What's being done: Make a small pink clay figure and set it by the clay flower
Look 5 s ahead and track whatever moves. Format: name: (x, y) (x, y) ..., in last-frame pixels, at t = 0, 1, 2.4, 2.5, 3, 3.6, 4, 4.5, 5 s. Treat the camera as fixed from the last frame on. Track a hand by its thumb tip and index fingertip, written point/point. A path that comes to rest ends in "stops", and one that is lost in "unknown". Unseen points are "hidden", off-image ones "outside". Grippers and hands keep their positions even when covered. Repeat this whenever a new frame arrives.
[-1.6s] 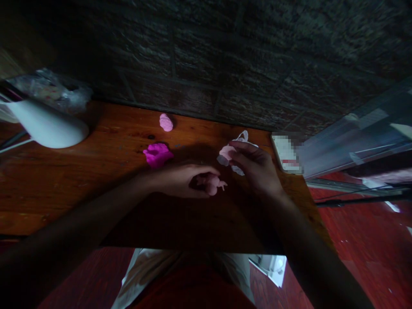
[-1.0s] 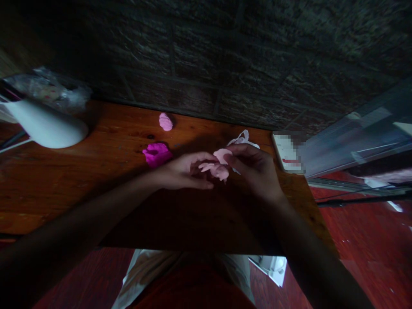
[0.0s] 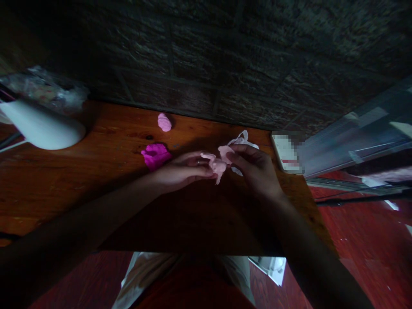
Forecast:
small pink clay figure: (218, 167) (218, 164) (216, 161) (217, 163) (219, 168) (220, 163) (217, 159) stops
left hand: (217, 175)/(221, 161) (219, 168)/(218, 157) (219, 169)/(219, 153) (219, 171)/(221, 156) (220, 178)/(219, 159) (219, 168)/(218, 157) (215, 163)/(215, 150) (216, 160)/(217, 148) (219, 162)/(221, 153)
right hand: (226, 153)/(227, 150) (226, 158)/(226, 153) (223, 161)/(221, 156) (222, 163)/(220, 158) (225, 162)/(217, 164) (227, 160)/(219, 152) (222, 158)/(220, 152) (224, 157)/(222, 151) (225, 155)/(219, 151)

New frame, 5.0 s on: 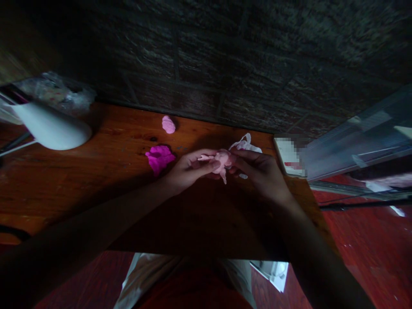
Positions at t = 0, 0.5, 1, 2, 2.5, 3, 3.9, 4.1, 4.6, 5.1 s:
small pink clay figure: (221, 163) (221, 162) (221, 162) (214, 167) (211, 159) (215, 159) (222, 159) (221, 159) stops
left hand: (223, 165)/(225, 156) (221, 162)/(221, 156) (218, 160)/(221, 155) (219, 158)/(222, 160) (211, 153)/(217, 151) (207, 153)/(212, 154) (219, 159)/(214, 151) (219, 159)/(216, 155) (219, 160)/(217, 154) (219, 164)/(214, 157)
right hand: (229, 158)/(223, 154) (231, 156)/(223, 152) (233, 167)/(228, 146) (227, 168)/(221, 166) (225, 166)/(228, 148) (227, 156)/(228, 150) (229, 156)/(231, 153) (228, 158)/(230, 154) (228, 160)/(231, 155) (227, 162)/(226, 160)

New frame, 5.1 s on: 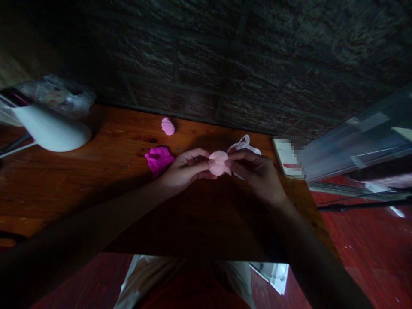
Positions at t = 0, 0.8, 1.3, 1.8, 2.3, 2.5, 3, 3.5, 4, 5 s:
small pink clay figure: (219, 164) (219, 162) (219, 161) (214, 161) (209, 154) (211, 155) (217, 161) (285, 163) (264, 157) (265, 159)
left hand: (217, 166)/(212, 159) (214, 161)/(211, 156) (213, 159)/(216, 144) (211, 152)/(214, 150) (204, 152)/(211, 154) (203, 153)/(213, 155) (212, 151)/(217, 156) (213, 154)/(217, 158) (211, 154)/(215, 157) (220, 161)/(216, 162)
right hand: (225, 164)/(224, 162) (226, 163)/(227, 159) (225, 167)/(226, 148) (221, 163)/(223, 157) (224, 162)/(229, 147) (219, 164)/(222, 146) (214, 168)/(216, 154) (276, 167)/(279, 158) (257, 160)/(258, 155) (257, 165)/(259, 156)

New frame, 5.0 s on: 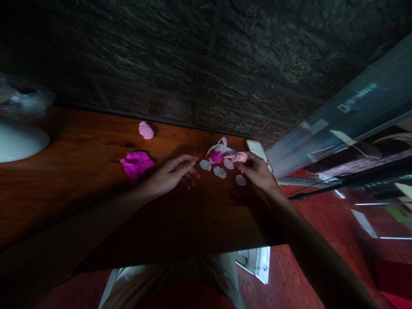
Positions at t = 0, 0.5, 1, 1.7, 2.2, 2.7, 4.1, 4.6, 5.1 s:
small pink clay figure: (240, 158) (249, 174) (246, 174) (246, 163) (248, 163) (249, 167) (245, 164) hidden hidden
left hand: (200, 161)/(197, 163) (200, 162)/(197, 163) (201, 163)/(198, 164) (200, 164)/(199, 165) (201, 165)/(199, 165) (201, 165)/(200, 166) (200, 166)/(199, 166) (202, 169)/(201, 173) (203, 171)/(201, 177)
right hand: (234, 163)/(235, 155) (248, 181)/(247, 172) (242, 181)/(242, 174) (241, 169)/(242, 162) (242, 168)/(245, 159) (243, 172)/(247, 163) (248, 166)/(258, 153) (227, 166)/(223, 164) (232, 173)/(226, 171)

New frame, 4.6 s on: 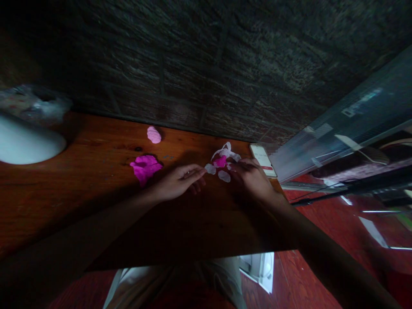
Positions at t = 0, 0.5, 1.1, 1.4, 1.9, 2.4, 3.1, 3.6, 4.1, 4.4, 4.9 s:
small pink clay figure: hidden hidden (248, 169) (249, 168) (248, 165) (252, 161) (247, 161) (239, 162) stops
pale clay petal: (230, 166) (233, 173) (237, 184) stops
left hand: (208, 173)/(206, 177) (209, 175)/(206, 181) (210, 175)/(206, 181) (209, 175)/(206, 181) (210, 175)/(206, 182) (210, 175)/(207, 180) (209, 175)/(206, 180) (209, 174)/(207, 180) (210, 175)/(206, 181) (211, 155)/(205, 161) (175, 145)/(168, 130)
right hand: (232, 171)/(227, 168) (236, 177)/(231, 175) (253, 176)/(260, 158) (248, 177)/(246, 159) (248, 173)/(245, 157) (246, 170)/(248, 154) (244, 167)/(247, 152) (238, 171)/(238, 159) (242, 173)/(245, 153) (269, 152)/(263, 159) (283, 150)/(271, 165)

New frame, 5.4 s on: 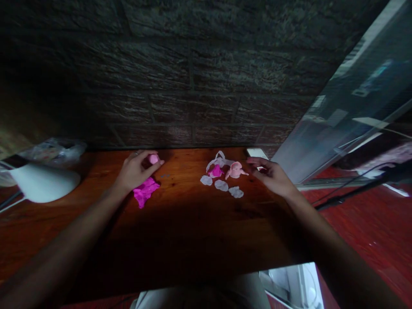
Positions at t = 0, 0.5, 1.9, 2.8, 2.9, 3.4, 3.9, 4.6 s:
light pink clay lump: (154, 159) (154, 159) (154, 159) (154, 159) (154, 159) (154, 159) (157, 166) (165, 159)
left hand: (162, 162)/(159, 157) (180, 162)/(176, 154) (234, 171)/(236, 169) (197, 152)/(196, 151) (179, 155)/(179, 155) (160, 159)/(159, 165) (159, 161)/(158, 167) (163, 167)/(167, 154)
right hand: (247, 169)/(246, 162) (241, 179)/(238, 170) (241, 174)/(237, 171) (257, 166)/(255, 160) (247, 173)/(249, 154) (235, 172)/(235, 161) (233, 176)/(236, 160) (247, 162)/(244, 165)

